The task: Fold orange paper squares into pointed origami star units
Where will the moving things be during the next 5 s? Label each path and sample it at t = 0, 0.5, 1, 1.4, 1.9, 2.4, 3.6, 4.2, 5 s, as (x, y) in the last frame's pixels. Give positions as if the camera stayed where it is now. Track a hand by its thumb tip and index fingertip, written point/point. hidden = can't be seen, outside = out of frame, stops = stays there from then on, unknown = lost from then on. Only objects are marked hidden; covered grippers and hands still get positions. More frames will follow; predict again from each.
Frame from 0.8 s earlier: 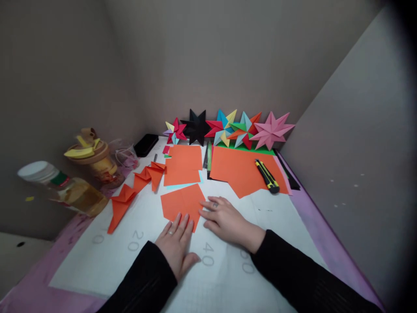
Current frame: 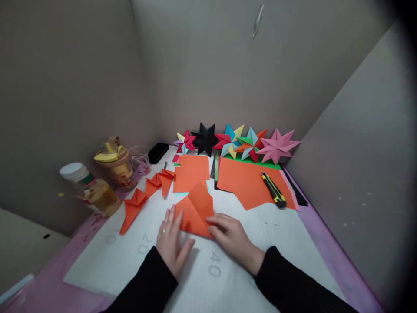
folded orange paper sheet: (195, 212) (201, 215) (196, 218) (204, 198) (214, 204) (216, 208) (216, 217) (217, 215) (196, 197)
left hand: (187, 237)/(181, 211) (196, 213)/(196, 207) (190, 206)/(189, 207) (198, 209)/(197, 201) (206, 217)/(203, 218) (205, 220)/(202, 225) (209, 226)/(198, 231) (208, 222)/(198, 228) (195, 205)/(186, 215)
right hand: (212, 227)/(206, 222) (222, 215)/(218, 208) (219, 215)/(216, 214) (223, 204)/(223, 200) (206, 225)/(205, 228) (209, 221)/(208, 228) (212, 223)/(206, 221) (210, 226)/(207, 222) (208, 217)/(213, 230)

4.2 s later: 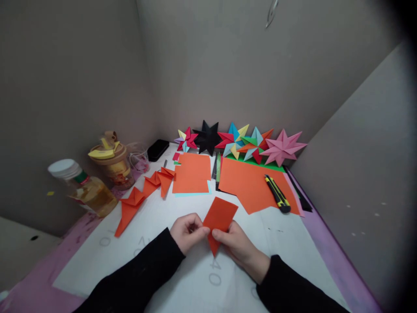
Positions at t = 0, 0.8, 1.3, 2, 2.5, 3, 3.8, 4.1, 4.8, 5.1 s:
folded orange paper sheet: (219, 220) (197, 199) (191, 195) (191, 194) (201, 200) (202, 200) (210, 212) (215, 222) (207, 208) (190, 193)
left hand: (209, 228)/(199, 233) (196, 209)/(186, 218) (189, 204)/(182, 214) (193, 207)/(187, 214) (197, 211)/(191, 219) (203, 216)/(199, 222) (211, 232)/(200, 239) (214, 243)/(199, 244) (204, 216)/(195, 227) (190, 204)/(187, 214)
right hand: (211, 232)/(208, 227) (210, 221)/(214, 235) (217, 217)/(219, 234) (215, 219)/(218, 226) (211, 225)/(216, 231) (211, 225)/(217, 233) (219, 215)/(223, 223) (234, 203)/(236, 209) (211, 228)/(218, 235) (213, 224)/(217, 232)

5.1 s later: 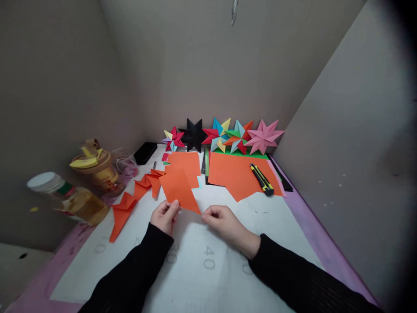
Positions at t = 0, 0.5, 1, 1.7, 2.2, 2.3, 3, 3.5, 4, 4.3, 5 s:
folded orange paper sheet: (179, 190) (178, 189) (180, 188) (187, 215) (191, 218) (191, 218) (191, 219) (193, 213) (194, 215) (193, 225) (194, 228)
left hand: (179, 201)/(178, 211) (179, 202)/(177, 210) (182, 202)/(181, 210) (163, 199)/(178, 191) (180, 208)/(181, 196) (180, 209)/(181, 197) (178, 204)/(183, 200) (182, 207)/(181, 205) (174, 212)/(179, 204) (181, 222)/(188, 217) (183, 230)/(192, 223)
right hand: (203, 216)/(207, 223) (205, 209)/(211, 216) (206, 208)/(209, 214) (213, 208)/(211, 207) (216, 212)/(209, 204) (214, 212)/(209, 204) (213, 210)/(209, 204) (214, 202)/(214, 204) (215, 207)/(213, 202) (211, 218)/(208, 211) (212, 217)/(207, 209)

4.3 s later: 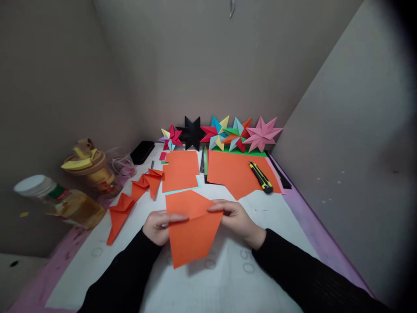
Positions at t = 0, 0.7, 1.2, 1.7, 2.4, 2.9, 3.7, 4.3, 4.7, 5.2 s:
folded orange paper sheet: (193, 226) (194, 229) (192, 219) (190, 213) (193, 198) (193, 205) (192, 217) (193, 218) (194, 218) (197, 219)
left hand: (181, 224)/(188, 218) (183, 232)/(193, 225) (182, 224)/(186, 217) (182, 223)/(181, 217) (182, 209)/(174, 215) (180, 212)/(176, 206) (183, 214)/(177, 218) (183, 216)/(187, 211) (185, 216)/(186, 215) (187, 217)/(188, 218)
right hand: (211, 218)/(208, 211) (213, 217)/(207, 209) (215, 217)/(207, 210) (215, 215)/(215, 214) (221, 199)/(226, 200) (219, 212)/(219, 208) (218, 218)/(212, 216) (218, 215)/(215, 211) (218, 213)/(216, 210) (211, 216)/(208, 217)

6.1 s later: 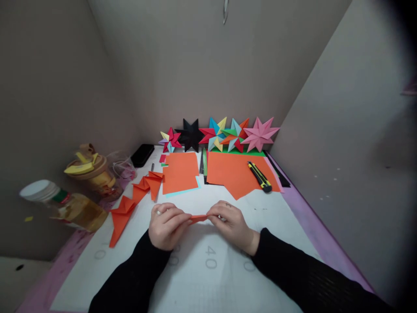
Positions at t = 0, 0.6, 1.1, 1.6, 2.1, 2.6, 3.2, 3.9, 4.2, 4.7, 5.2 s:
folded orange paper sheet: (197, 218) (198, 222) (198, 221) (175, 210) (185, 231) (188, 229) (191, 206) (188, 206) (186, 194) (184, 182) (185, 185)
left hand: (187, 218)/(191, 216) (193, 215)/(193, 219) (192, 212)/(189, 217) (173, 189)/(173, 191) (186, 202)/(183, 209) (177, 190)/(178, 198) (184, 200)/(186, 200) (180, 205)/(185, 201) (180, 200)/(164, 181) (184, 199)/(179, 195) (166, 187)/(168, 183)
right hand: (211, 216)/(207, 218) (204, 215)/(204, 214) (205, 206)/(207, 210) (195, 214)/(195, 216) (187, 216)/(194, 220) (191, 214)/(197, 217) (199, 198)/(200, 205) (197, 207)/(202, 191) (204, 194)/(208, 197) (197, 198)/(197, 197) (205, 201)/(199, 194)

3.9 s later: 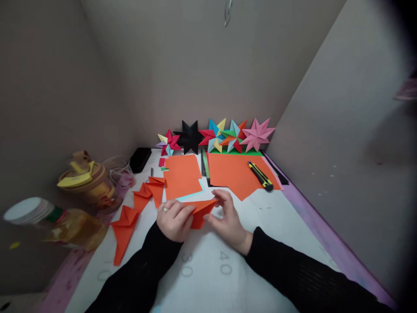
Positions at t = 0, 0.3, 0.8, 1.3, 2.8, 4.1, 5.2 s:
folded orange paper sheet: (199, 212) (195, 200) (192, 187) (193, 190) (204, 212) (200, 213) (199, 213)
left hand: (190, 212)/(194, 208) (190, 207)/(172, 188) (193, 205)/(186, 200) (173, 194)/(174, 189) (197, 230)/(201, 222) (199, 235)/(211, 226) (198, 234)/(207, 227)
right hand: (209, 213)/(212, 195) (213, 198)/(216, 201) (207, 203)/(206, 201) (216, 205)/(209, 198) (217, 228)/(207, 226) (211, 203)/(212, 208) (209, 205)/(209, 207)

